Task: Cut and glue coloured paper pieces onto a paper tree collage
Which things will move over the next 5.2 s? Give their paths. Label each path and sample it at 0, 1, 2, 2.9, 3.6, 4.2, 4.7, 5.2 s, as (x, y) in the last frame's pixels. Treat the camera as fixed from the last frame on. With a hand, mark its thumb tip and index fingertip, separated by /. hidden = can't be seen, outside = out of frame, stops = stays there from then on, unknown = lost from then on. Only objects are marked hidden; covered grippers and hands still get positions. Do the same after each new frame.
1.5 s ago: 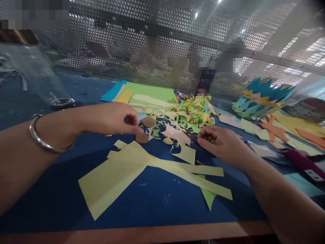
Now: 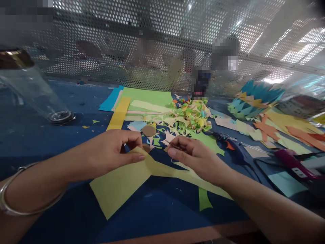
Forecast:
pale yellow-green paper sheet: hidden (144, 164) (146, 168) (146, 173) (146, 178) (147, 181) (148, 179) (149, 183)
small thread snips: (175, 146) (171, 148) (172, 150) (171, 151) stops
right hand: (168, 150)/(171, 155) (172, 151)/(177, 159) (173, 150)/(179, 162) (173, 151)/(182, 164) stops

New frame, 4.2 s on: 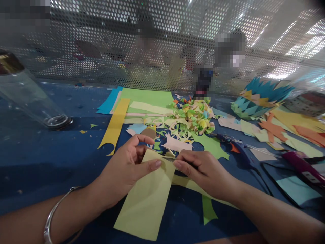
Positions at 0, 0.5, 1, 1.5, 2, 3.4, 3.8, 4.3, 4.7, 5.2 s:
pale yellow-green paper sheet: (146, 197) (147, 194) (148, 199) (151, 195) (154, 196) (160, 204) (160, 205) (161, 204) (162, 206) (163, 208)
small thread snips: (172, 159) (172, 159) (172, 160) (172, 160) (173, 160) (173, 165) stops
left hand: (164, 162)/(154, 145) (165, 161)/(154, 145) (167, 159)/(153, 147) (167, 161)/(158, 155) (167, 163)/(162, 169) (169, 166)/(161, 177) (170, 169)/(161, 178) (168, 173)/(167, 181) (169, 175)/(169, 183) (170, 174)/(167, 185)
right hand: (174, 162)/(184, 174) (174, 162)/(185, 173) (173, 163)/(184, 174) (173, 162)/(185, 174) (174, 162)/(186, 172) (173, 167)/(182, 175) (173, 168)/(181, 176) (174, 168)/(183, 176) (174, 169)/(183, 176) (174, 170)/(181, 176)

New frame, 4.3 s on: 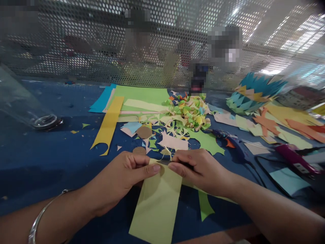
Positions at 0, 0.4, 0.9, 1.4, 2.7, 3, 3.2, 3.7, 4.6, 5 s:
pale yellow-green paper sheet: (157, 203) (158, 205) (158, 207) (157, 208) (150, 208) (99, 191) outside stops
small thread snips: (168, 163) (168, 164) (168, 165) (168, 166) (167, 163) (177, 144) (179, 138) (180, 134) (181, 142) hidden
narrow pale yellow paper strip: hidden hidden hidden hidden hidden hidden hidden (167, 148) (170, 141) (170, 147)
left hand: (163, 171)/(162, 180) (163, 173)/(163, 182) (164, 173)/(161, 184) (166, 170)/(159, 188) (163, 176)/(159, 184) (130, 151)/(133, 149) (145, 158)/(149, 155) (157, 156)/(156, 162) (171, 142)/(164, 135) (174, 146)/(168, 142)
right hand: (169, 166)/(178, 173) (168, 167)/(179, 174) (169, 169)/(177, 174) (169, 170)/(177, 175) (168, 167)/(176, 173) (177, 148)/(186, 156) (180, 141)/(187, 150) (180, 136)/(188, 145) (184, 143)/(190, 143) (174, 163)/(169, 157)

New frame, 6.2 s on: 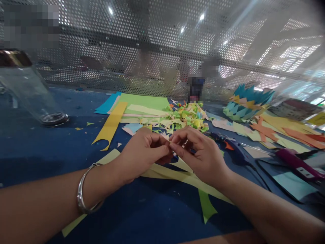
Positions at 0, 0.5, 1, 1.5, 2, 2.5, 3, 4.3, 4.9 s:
small thread snips: hidden hidden hidden hidden hidden hidden hidden (183, 147) (191, 150)
narrow pale yellow paper strip: (169, 142) (170, 143) (171, 146) (173, 145) (174, 145) (176, 148) (172, 145) (163, 135) (165, 139)
left hand: (175, 148)/(171, 158) (174, 150)/(173, 160) (177, 152)/(176, 161) (179, 152)/(177, 164) (177, 152)/(176, 165) (179, 154)/(174, 170) (176, 150)/(169, 143) (164, 136)/(162, 127) (164, 134)/(161, 125)
right hand: (172, 146)/(173, 146) (171, 145)/(173, 144) (173, 145)/(177, 142) (174, 144)/(176, 140) (174, 143)/(175, 141) (175, 142)/(177, 139) (175, 142)/(176, 140) (194, 162)/(193, 163) (205, 153)/(201, 152)

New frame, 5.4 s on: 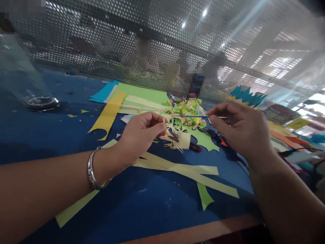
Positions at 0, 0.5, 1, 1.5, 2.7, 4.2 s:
thin blue rolling stick: (192, 116) (190, 128) (192, 129) (194, 130) (205, 131) (209, 132)
narrow pale yellow paper strip: (168, 126) (172, 136) (177, 139) stops
left hand: (169, 125)/(166, 126) (175, 131)/(173, 135) (179, 131)/(177, 138) (181, 129)/(180, 145) (184, 139)/(182, 140) (185, 132)/(180, 127)
right hand: (210, 117)/(211, 117) (206, 125)/(205, 125) (206, 122)/(205, 123) (206, 123)/(205, 123) (198, 127)/(202, 138) (200, 132)/(202, 139)

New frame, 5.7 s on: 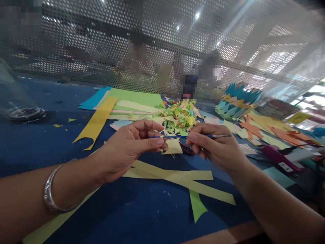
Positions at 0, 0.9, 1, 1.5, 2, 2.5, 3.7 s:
thin blue rolling stick: (196, 137) (198, 133) (198, 135) (190, 144) (186, 159) hidden (190, 169)
narrow pale yellow paper strip: (162, 136) (154, 130) (154, 131) (157, 133) (156, 139) hidden (156, 132)
left hand: (168, 140)/(163, 130) (157, 128)/(153, 121) (158, 129)/(155, 123) (161, 132)/(155, 129) (157, 143)/(156, 138) (153, 135)/(159, 131) (155, 128)/(157, 129)
right hand: (187, 135)/(189, 145) (188, 132)/(195, 142) (186, 135)/(195, 146) (181, 147)/(188, 154) (185, 168)/(194, 170) (185, 168)/(193, 169) (177, 146)/(181, 151)

